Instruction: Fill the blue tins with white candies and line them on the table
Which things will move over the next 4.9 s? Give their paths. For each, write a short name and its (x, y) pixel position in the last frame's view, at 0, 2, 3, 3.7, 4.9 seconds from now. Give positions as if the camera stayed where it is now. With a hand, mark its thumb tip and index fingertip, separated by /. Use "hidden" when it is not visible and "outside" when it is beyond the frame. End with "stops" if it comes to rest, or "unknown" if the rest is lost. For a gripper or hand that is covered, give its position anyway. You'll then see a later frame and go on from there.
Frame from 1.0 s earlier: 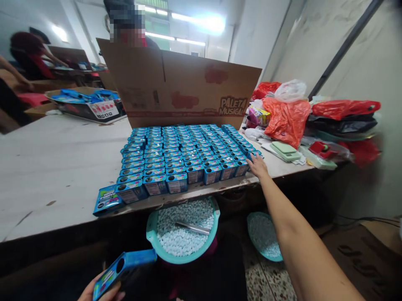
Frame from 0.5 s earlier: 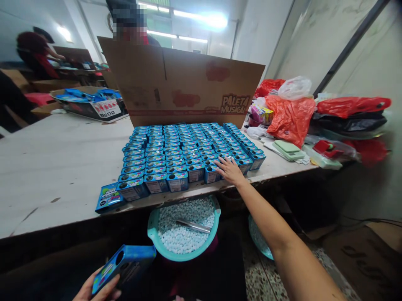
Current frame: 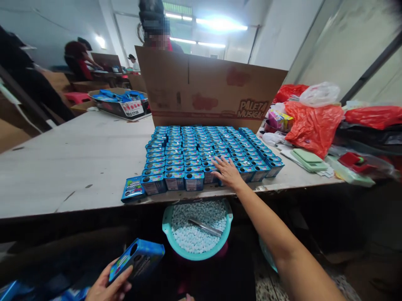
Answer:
blue candy tin: (137, 261) (185, 220) (166, 226) (167, 223) (178, 219)
metal scoop: (205, 227) (195, 222) (211, 214) (194, 223) (214, 216)
left hand: (133, 270)/(127, 257) (178, 226)/(179, 222) (173, 235)/(166, 214) (174, 235)/(164, 212) (185, 232)/(174, 209)
right hand: (214, 174)/(213, 162) (192, 228)/(191, 230) (212, 216)/(210, 217) (205, 225)/(201, 222) (225, 213)/(222, 215)

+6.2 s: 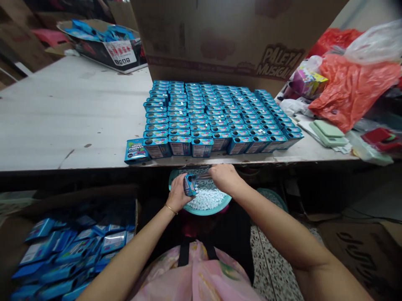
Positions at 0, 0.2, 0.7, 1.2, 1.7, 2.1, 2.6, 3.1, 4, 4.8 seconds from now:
blue candy tin: (190, 186) (181, 185) (174, 182) (188, 185) (186, 184) (176, 183) (186, 186) (190, 187) (179, 185) (111, 129)
metal scoop: (203, 175) (218, 182) (201, 185) (204, 178) (216, 178) (204, 186) (206, 180) (204, 177) (215, 183) (216, 194)
left hand: (194, 196)/(188, 174) (188, 195)/(178, 174) (183, 192)/(171, 174) (193, 195)/(188, 173) (191, 195)/(183, 174) (185, 192)/(173, 174) (191, 197)/(183, 175) (194, 197)/(187, 175) (189, 198)/(174, 175) (129, 127)/(98, 123)
right hand: (216, 174)/(214, 176) (230, 179)/(226, 181) (211, 185)/(207, 184) (220, 177)/(214, 179) (230, 178)/(226, 179) (205, 187)/(201, 186) (220, 181)/(214, 179) (217, 177)/(214, 179) (228, 184)/(221, 183) (226, 196)/(223, 195)

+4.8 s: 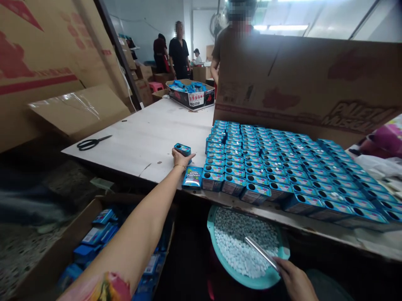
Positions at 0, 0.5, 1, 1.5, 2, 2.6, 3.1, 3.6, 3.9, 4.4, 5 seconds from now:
blue candy tin: (182, 152) (190, 151) stops
metal scoop: (262, 253) (258, 250) (263, 260) (257, 250) (255, 249) (248, 235) (259, 233) (262, 234) (255, 240) (242, 231) (255, 234)
blue candy tin: (193, 177) (193, 177) (193, 177) (194, 177) (180, 224) (210, 233) (233, 229) (235, 230) (219, 223) (213, 220) (232, 228)
left hand: (194, 154)/(175, 146) (189, 173)/(192, 165) (198, 207)/(204, 204) (190, 195)/(199, 178) (173, 231)/(169, 217) (211, 234)/(208, 224) (236, 239)/(236, 225) (240, 238)/(239, 225) (222, 228)/(218, 217) (216, 225)/(212, 213) (237, 236)/(237, 223)
right hand: (278, 266)/(271, 259) (274, 263)/(267, 257) (280, 273)/(272, 265) (275, 266)/(267, 259) (259, 249)/(252, 244) (250, 239)/(246, 236) (278, 243)/(270, 238) (282, 240)/(276, 239) (271, 246)/(262, 241) (256, 240)/(250, 234) (278, 240)/(269, 238)

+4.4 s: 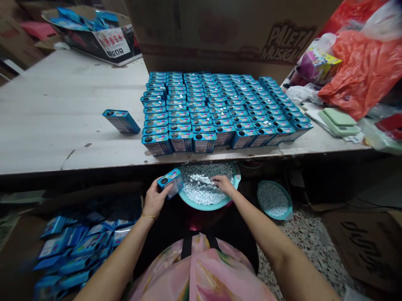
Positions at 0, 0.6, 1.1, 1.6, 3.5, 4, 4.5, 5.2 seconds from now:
metal scoop: (203, 181) (204, 179) (209, 174) hidden (210, 179) (202, 180) (214, 175) (204, 181)
blue candy tin: (171, 183) (191, 182) (193, 179) (182, 182) (176, 181) (189, 181) (190, 180) (178, 180)
left hand: (172, 186)/(167, 177) (194, 186)/(193, 176) (196, 183)/(194, 175) (181, 182)/(178, 176) (176, 184)/(172, 177) (190, 187)/(190, 177) (190, 186)/(188, 177) (180, 187)/(176, 178)
right hand: (214, 183)/(210, 180) (222, 175)/(217, 177) (224, 173)/(222, 176) unknown

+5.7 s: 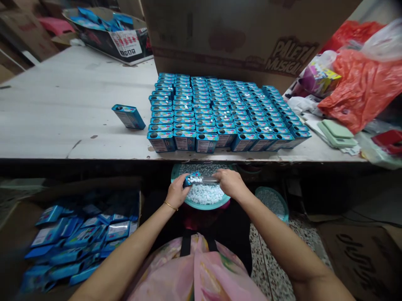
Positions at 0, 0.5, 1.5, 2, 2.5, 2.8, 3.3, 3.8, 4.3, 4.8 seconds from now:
metal scoop: (205, 180) (220, 187) (211, 196) (210, 198) (209, 200) (207, 200) (205, 198) (206, 201) (221, 184) (204, 181)
blue candy tin: (192, 180) (180, 179) (129, 124) stops
blue candy tin: hidden hidden hidden hidden (75, 242) (80, 217) (116, 155) (122, 180) (160, 204) (173, 187)
blue candy tin: hidden hidden hidden hidden hidden (114, 206) (146, 144) (140, 145) stops
left hand: (190, 185)/(191, 175) (175, 188)/(177, 176) (85, 209)/(83, 211) unknown
right hand: (222, 181)/(213, 179) (233, 188)/(228, 188) (218, 198)/(217, 196) unknown

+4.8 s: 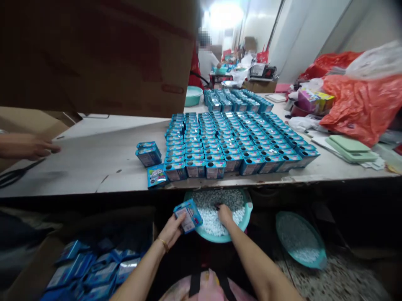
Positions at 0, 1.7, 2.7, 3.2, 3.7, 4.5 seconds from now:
blue candy tin: (188, 216) (195, 201) (204, 208) (204, 205) (191, 202) (203, 207)
left hand: (187, 213)/(188, 209) (197, 206)/(193, 199) (206, 213)/(206, 202) (207, 210)/(205, 200) (193, 205)/(189, 200) (206, 211)/(205, 201)

